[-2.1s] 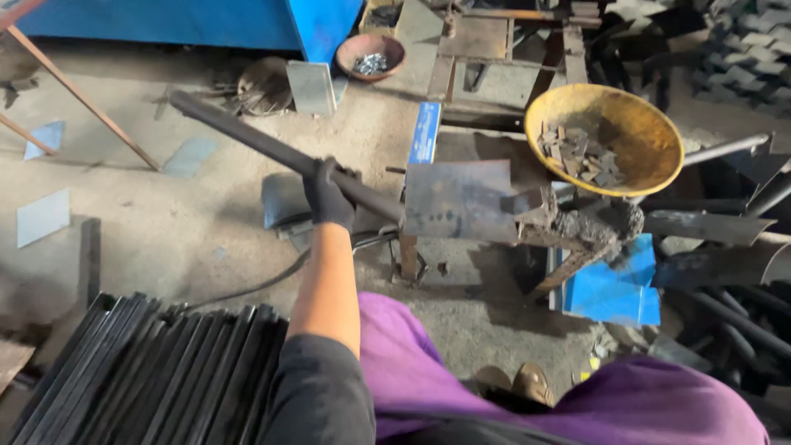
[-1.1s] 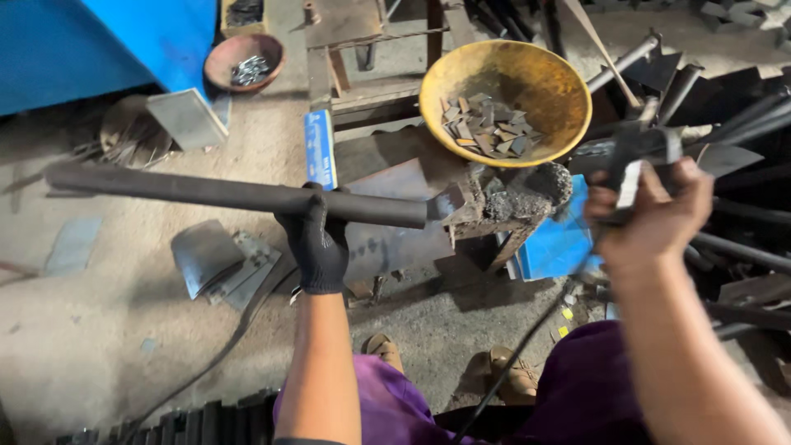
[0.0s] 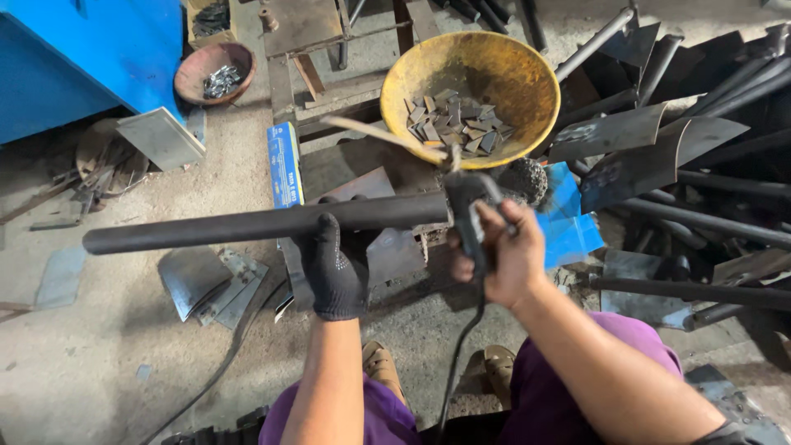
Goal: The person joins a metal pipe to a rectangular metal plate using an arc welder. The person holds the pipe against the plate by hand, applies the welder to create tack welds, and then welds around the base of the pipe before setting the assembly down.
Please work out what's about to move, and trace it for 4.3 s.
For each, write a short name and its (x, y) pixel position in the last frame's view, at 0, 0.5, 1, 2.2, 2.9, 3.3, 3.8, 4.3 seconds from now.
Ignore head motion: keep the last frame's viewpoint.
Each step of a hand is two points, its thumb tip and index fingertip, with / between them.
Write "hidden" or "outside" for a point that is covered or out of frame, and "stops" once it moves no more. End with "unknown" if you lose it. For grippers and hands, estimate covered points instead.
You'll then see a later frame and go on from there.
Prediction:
long metal pipe: (266, 224) (207, 238) (235, 224) (249, 213) (246, 209) stops
welding electrode holder with rod and cable: (470, 216) (576, 188) (550, 225) (533, 234) (526, 239) (511, 244) stops
left hand: (331, 219)/(304, 200) (338, 209)/(275, 209) (355, 212)/(283, 212) (362, 209)/(290, 207) (365, 206)/(291, 208) (365, 206)/(291, 208) (365, 206)/(306, 203) (363, 204)/(294, 203)
right hand: (510, 202)/(469, 210) (543, 219)/(574, 164) (520, 253)/(554, 214) (503, 257)/(527, 220) (500, 265)/(523, 226) (486, 272)/(508, 222) (483, 273)/(504, 218) (482, 274)/(503, 233)

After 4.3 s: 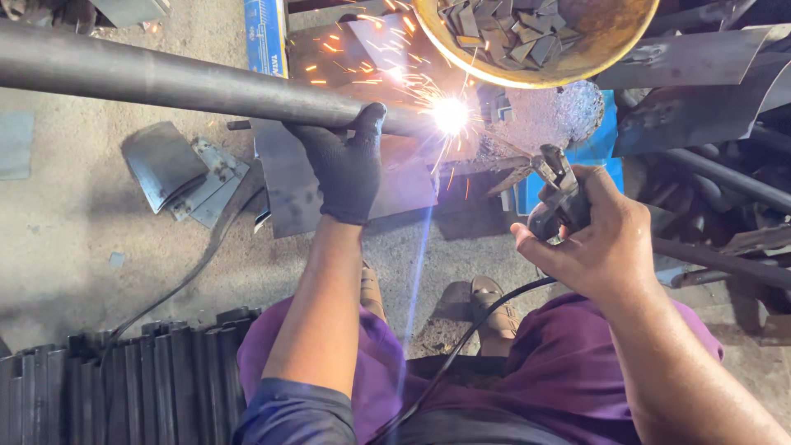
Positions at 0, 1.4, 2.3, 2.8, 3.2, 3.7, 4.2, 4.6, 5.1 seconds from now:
long metal pipe: (222, 89) (216, 82) (232, 89) (232, 88) (232, 78) (250, 72) (260, 69) (265, 74) (269, 73)
welding electrode holder with rod and cable: (559, 198) (557, 197) (561, 199) (602, 178) (562, 208) (477, 255) (468, 243) (468, 243) (474, 247)
left hand: (376, 111)/(286, 94) (377, 102)/(286, 81) (383, 109)/(296, 89) (384, 107)/(296, 89) (349, 98)/(310, 80) (357, 90)/(314, 77) (355, 88)/(303, 67) (359, 89)/(310, 67) (359, 87)/(312, 66)
right hand: (517, 228)/(555, 181) (519, 226)/(557, 174) (522, 229)/(558, 178) (542, 204)/(591, 164) (521, 243)/(552, 183) (459, 292)/(477, 247) (452, 275)/(467, 227) (451, 273)/(469, 223) (461, 277)/(473, 226)

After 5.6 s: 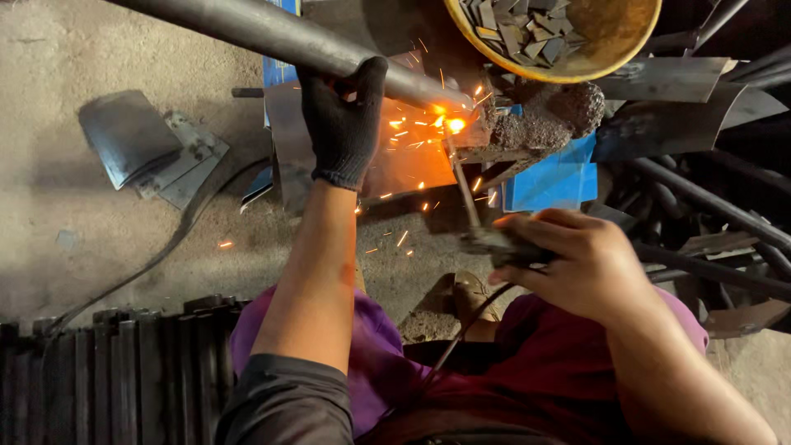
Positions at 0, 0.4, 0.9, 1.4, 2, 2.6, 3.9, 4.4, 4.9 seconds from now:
long metal pipe: (287, 38) (243, 65) (323, 37) (430, 23) (291, 28) (278, 37) (283, 47) (273, 21) (228, 13)
rectangular metal plate: (389, 138) (402, 147) (279, 98) (483, 23) (452, 34) (433, 36) (432, 48) (440, 20) outside
welding electrode holder with rod and cable: (507, 245) (637, 165) (593, 178) (553, 187) (527, 197) (525, 197) (523, 201) (615, 175) hidden
left hand: (380, 63)/(323, 29) (368, 58)/(324, 60) (404, 42)/(378, 33) (472, 71)/(443, 39) (388, 51)/(363, 40) (378, 52)/(348, 41) (373, 53)/(345, 42) (378, 43)/(359, 36) (366, 42)/(330, 29)
right hand: (496, 272)/(505, 213) (657, 151)/(661, 125) (548, 195)/(593, 149) (518, 209)/(563, 154) (494, 218)/(532, 159) (493, 218)/(532, 161) (491, 220)/(526, 163) (580, 168)/(621, 131) outside

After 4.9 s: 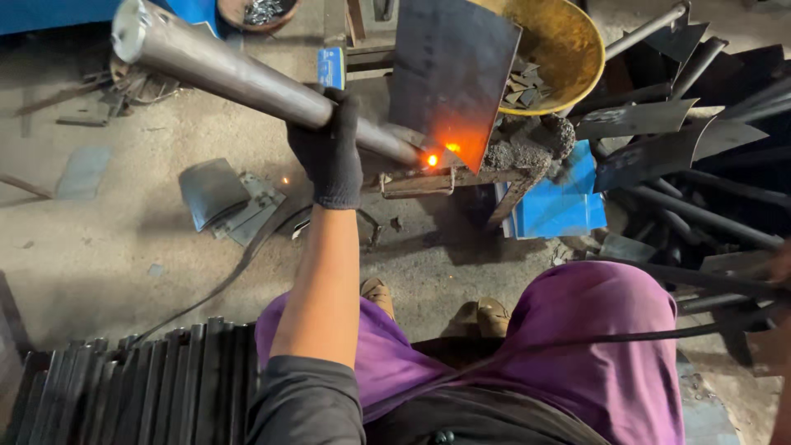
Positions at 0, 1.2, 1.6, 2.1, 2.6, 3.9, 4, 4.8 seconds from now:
long metal pipe: (272, 94) (445, 270) (435, 287) (428, 270) (432, 265) (435, 253) (434, 256) (438, 246)
rectangular metal plate: (452, 77) (424, 288) (419, 256) (418, 254) (421, 258) (421, 242) stops
left hand: (357, 107)/(334, 101) (446, 266)/(457, 268) (440, 291)/(441, 293) (436, 294)/(411, 275) (451, 324)/(448, 320) (458, 268)/(443, 268) (458, 277)/(441, 275) (464, 314)/(467, 264)
right hand: outside (632, 315)/(639, 318) (574, 307)/(585, 298) (537, 295)/(545, 282) (542, 291)/(544, 283) (546, 285)/(550, 276) stops

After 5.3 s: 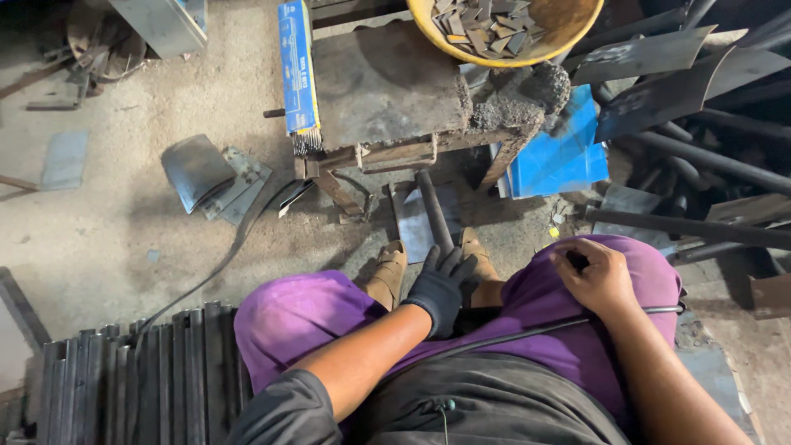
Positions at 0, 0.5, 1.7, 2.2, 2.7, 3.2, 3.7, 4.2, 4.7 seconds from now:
left hand: (457, 325)/(473, 278) (456, 326)/(476, 275) (382, 233)/(355, 190) (410, 219)/(384, 211) (452, 237)/(447, 237) (450, 235)/(447, 235) (454, 240)/(448, 240) (458, 289)/(480, 247) (464, 319)/(477, 278)

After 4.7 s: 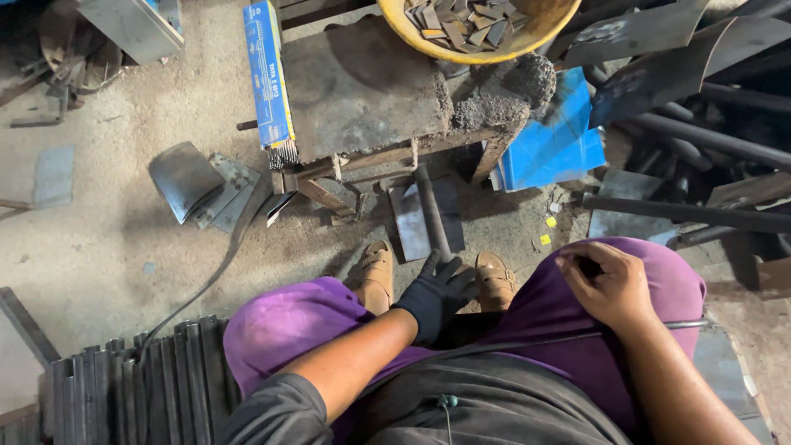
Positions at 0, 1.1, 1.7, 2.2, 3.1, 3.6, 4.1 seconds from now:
left hand: (466, 328)/(478, 285) (448, 283)/(458, 262) (442, 281)/(449, 263) (435, 279)/(443, 263) (446, 276)/(452, 262) (395, 247)/(379, 197) (435, 264)/(447, 233)

